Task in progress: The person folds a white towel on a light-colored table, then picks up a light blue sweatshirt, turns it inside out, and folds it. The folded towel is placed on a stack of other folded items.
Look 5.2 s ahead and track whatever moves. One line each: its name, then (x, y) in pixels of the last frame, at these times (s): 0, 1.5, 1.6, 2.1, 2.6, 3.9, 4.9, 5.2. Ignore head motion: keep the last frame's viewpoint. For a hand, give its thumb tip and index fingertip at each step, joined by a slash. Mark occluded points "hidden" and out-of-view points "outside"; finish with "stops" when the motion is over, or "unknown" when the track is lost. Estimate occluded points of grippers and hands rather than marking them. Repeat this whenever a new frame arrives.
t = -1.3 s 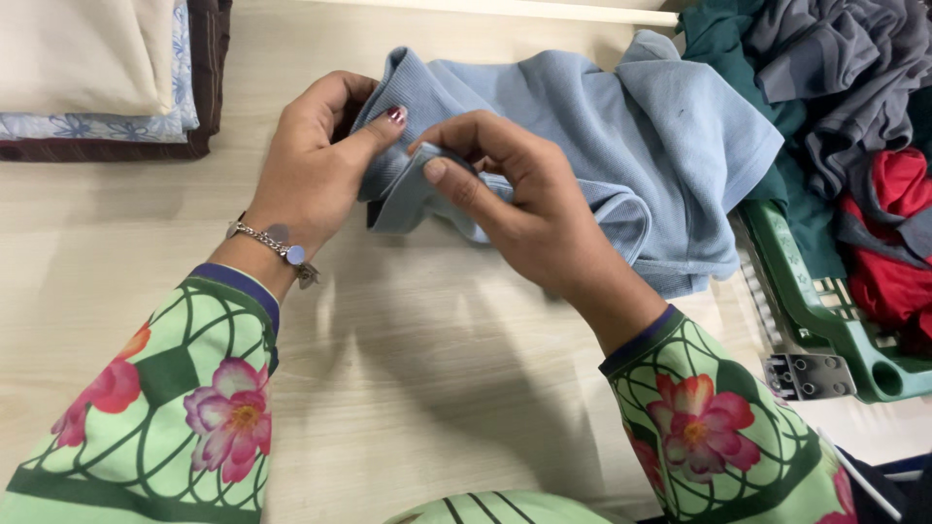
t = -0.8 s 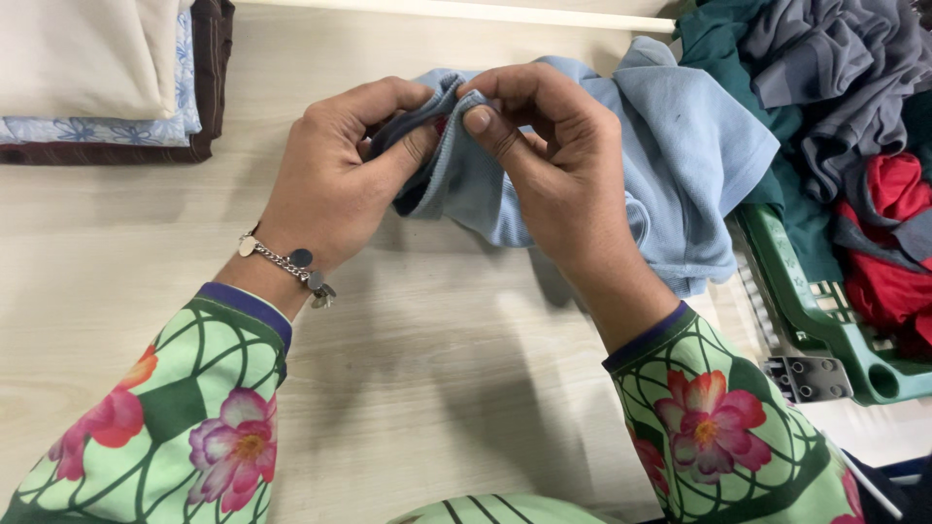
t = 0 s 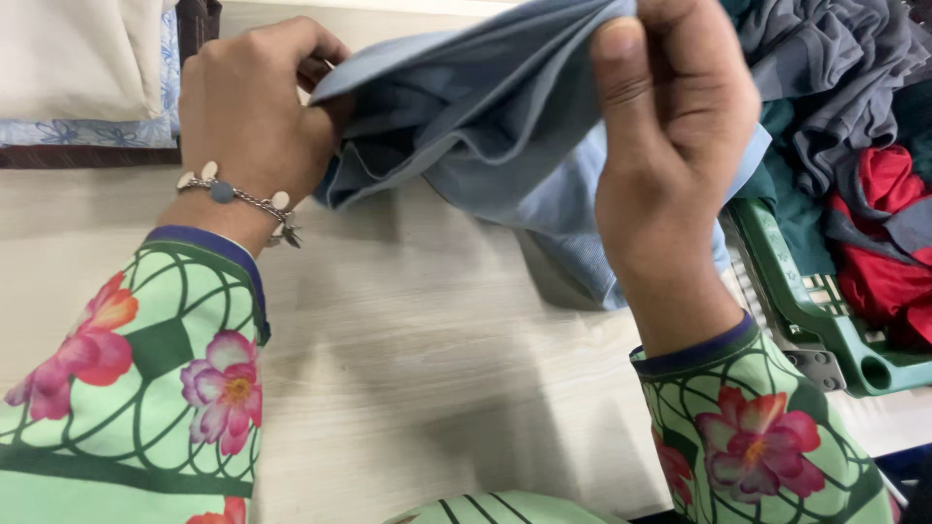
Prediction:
light blue sweatshirt: (546, 153) (419, 244) (423, 248) (451, 224) (355, 247) (336, 245) (384, 298) (376, 292)
left hand: (342, 81)/(342, 68) (58, 160)/(95, 176) (50, 161)/(95, 188) (124, 264)/(72, 284) (265, 206)/(168, 169) (483, 181)/(464, 172) (467, 136)/(476, 73) (440, 215)/(428, 182)
right hand: (620, 33)/(606, 42) outside/(177, 497) outside/(163, 491) (299, 309)/(327, 290) (465, 228)/(490, 156) (572, 220)/(561, 209) (641, 192)/(640, 191) (687, 190)/(696, 163)

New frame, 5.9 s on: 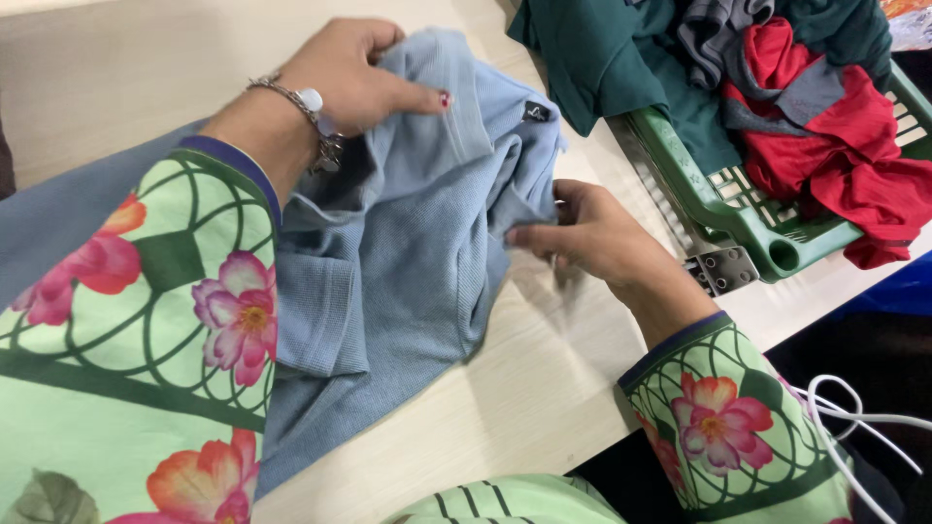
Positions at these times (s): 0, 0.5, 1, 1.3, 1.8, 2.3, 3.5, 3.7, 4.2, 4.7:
light blue sweatshirt: (313, 291) (354, 301) (257, 224) (257, 233) (262, 241) (287, 274) (270, 261) (210, 227) (229, 242) (235, 239)
left hand: (445, 97)/(419, 75) (487, 67)/(460, 48) (598, 45)/(578, 30) (606, 90)/(600, 81) (549, 155)/(537, 130) (280, 205)/(206, 144) (294, 41)/(262, 11) (397, 184)/(383, 168) (418, 275)/(413, 210) (392, 172)/(378, 154)
right hand: (521, 236)/(526, 206) (642, 109)/(641, 124) (637, 82)/(620, 83) (651, 79)/(632, 81) (613, 143)/(602, 148) (608, 110)/(600, 102) (452, 217)/(456, 214) (416, 246)/(427, 236) (470, 226)/(469, 228) (454, 197)/(445, 223)

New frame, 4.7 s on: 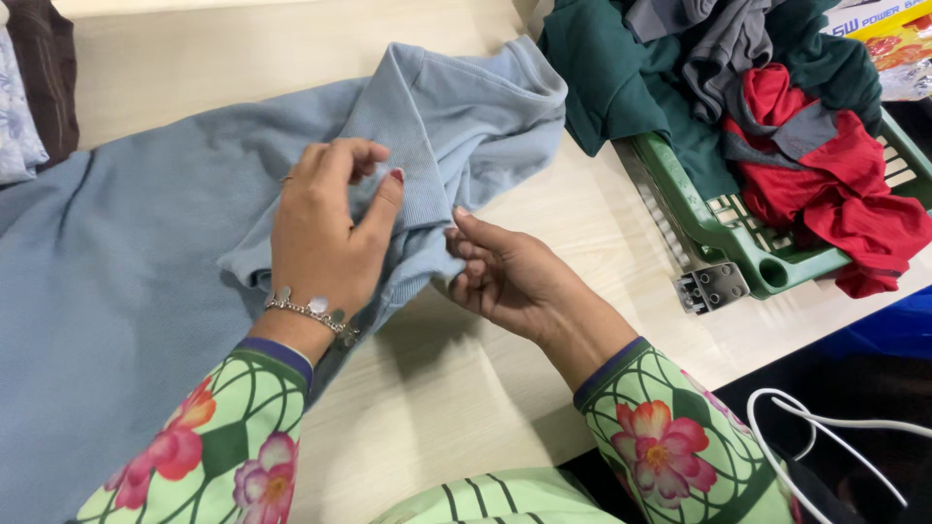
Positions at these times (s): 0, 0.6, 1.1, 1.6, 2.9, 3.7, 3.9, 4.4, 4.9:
light blue sweatshirt: (233, 247) (219, 252) (206, 245) (242, 258) (247, 265) (232, 269) stops
left hand: (394, 182)/(380, 163) (354, 172)/(334, 136) (331, 159)/(315, 122) (518, 327)/(499, 269) (540, 419)/(552, 393) (422, 324)/(406, 297) (403, 328)/(398, 307) (410, 310)/(406, 301) (403, 248)/(404, 210)
right hand: (456, 206)/(447, 232) (467, 216)/(460, 241) (572, 235)/(543, 227) (507, 195)/(511, 217) (566, 254)/(598, 229) (482, 265)/(481, 212) (497, 257)/(485, 209) (444, 285)/(450, 227) (501, 259)/(500, 248)

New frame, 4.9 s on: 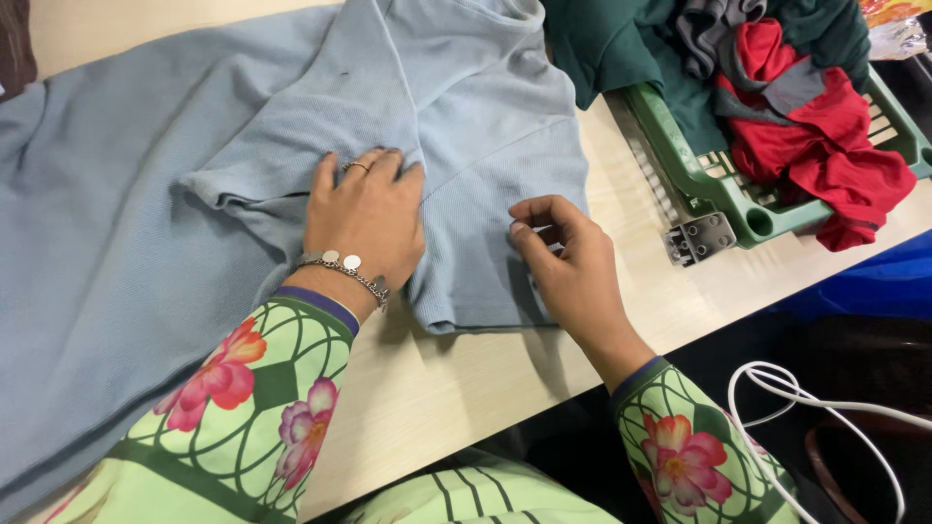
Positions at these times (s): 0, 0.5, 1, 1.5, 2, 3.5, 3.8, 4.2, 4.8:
light blue sweatshirt: (226, 226) (229, 212) (260, 218) (269, 220) (268, 222) (277, 216) (297, 213) (302, 215) (316, 215)
left hand: (411, 212)/(414, 172) (427, 109)/(415, 94) (579, 334)/(568, 305) (589, 359)/(603, 334) (587, 398)/(588, 379) (364, 236)/(288, 174) (589, 372)/(594, 300) (608, 323)/(600, 305) (638, 319)/(627, 301)
right hand: (515, 228)/(514, 216) (548, 196)/(527, 213) (573, 157)/(567, 193) (584, 100)/(577, 93) (587, 151)/(619, 128) (547, 204)/(577, 169) (606, 204)/(636, 186) (611, 247)/(619, 245) (631, 333)/(603, 314)

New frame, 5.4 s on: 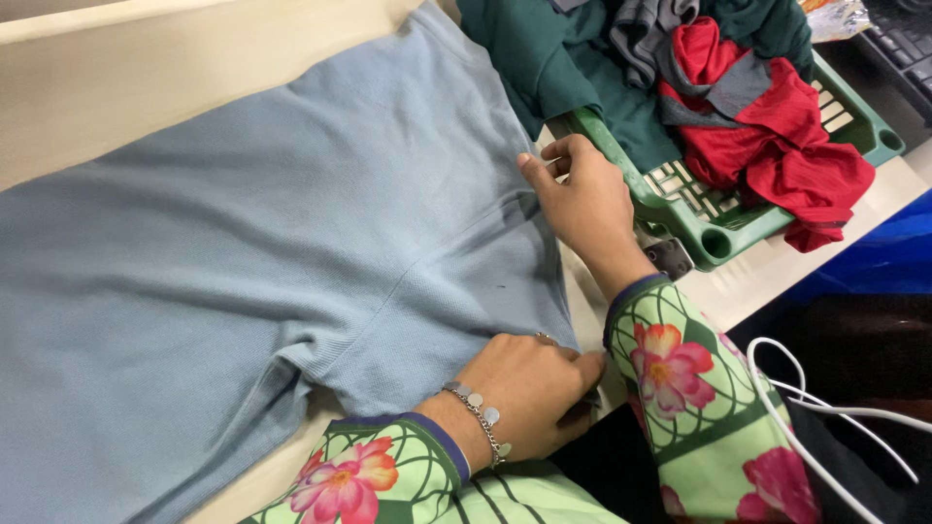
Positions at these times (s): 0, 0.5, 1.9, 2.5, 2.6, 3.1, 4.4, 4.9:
left hand: (593, 412)/(575, 384) (595, 425)/(596, 392) (464, 367)/(448, 351) (430, 359)/(443, 328) (420, 371)/(436, 342) (439, 399)/(445, 368) (404, 365)/(419, 365) (429, 363)/(438, 335)
right hand: (526, 163)/(550, 161) (543, 141)/(560, 138) (446, 286)/(448, 265) (490, 338)/(466, 321) (504, 339)/(482, 324) (511, 396)/(503, 353) (451, 362)/(437, 330) (456, 320)/(453, 312)

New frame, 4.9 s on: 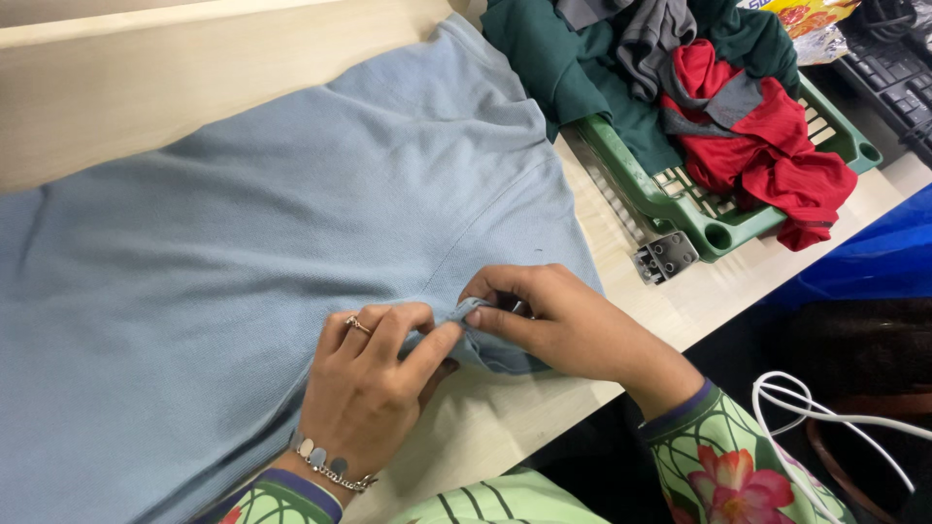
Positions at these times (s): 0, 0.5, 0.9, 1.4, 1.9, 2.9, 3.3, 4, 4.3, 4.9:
light blue sweatshirt: (248, 277) (250, 272) (245, 280) (240, 279) (243, 290) (194, 302) (164, 306) (128, 315) (132, 318) (157, 310)
left hand: (442, 364)/(451, 336) (460, 361)/(473, 348) (465, 360)/(471, 341) (482, 367)/(494, 318) (482, 394)/(502, 349) (364, 395)/(350, 372) (289, 437)/(271, 421) (73, 511)/(88, 483) outside/(97, 502) outside
right hand: (470, 320)/(466, 314) (480, 329)/(466, 313) (497, 394)/(477, 325) (565, 315)/(543, 296) (615, 292)/(584, 274) (391, 248)/(394, 177) (364, 409)/(331, 382) (244, 439)/(213, 422) (256, 453)/(228, 450) (264, 459)/(262, 442)

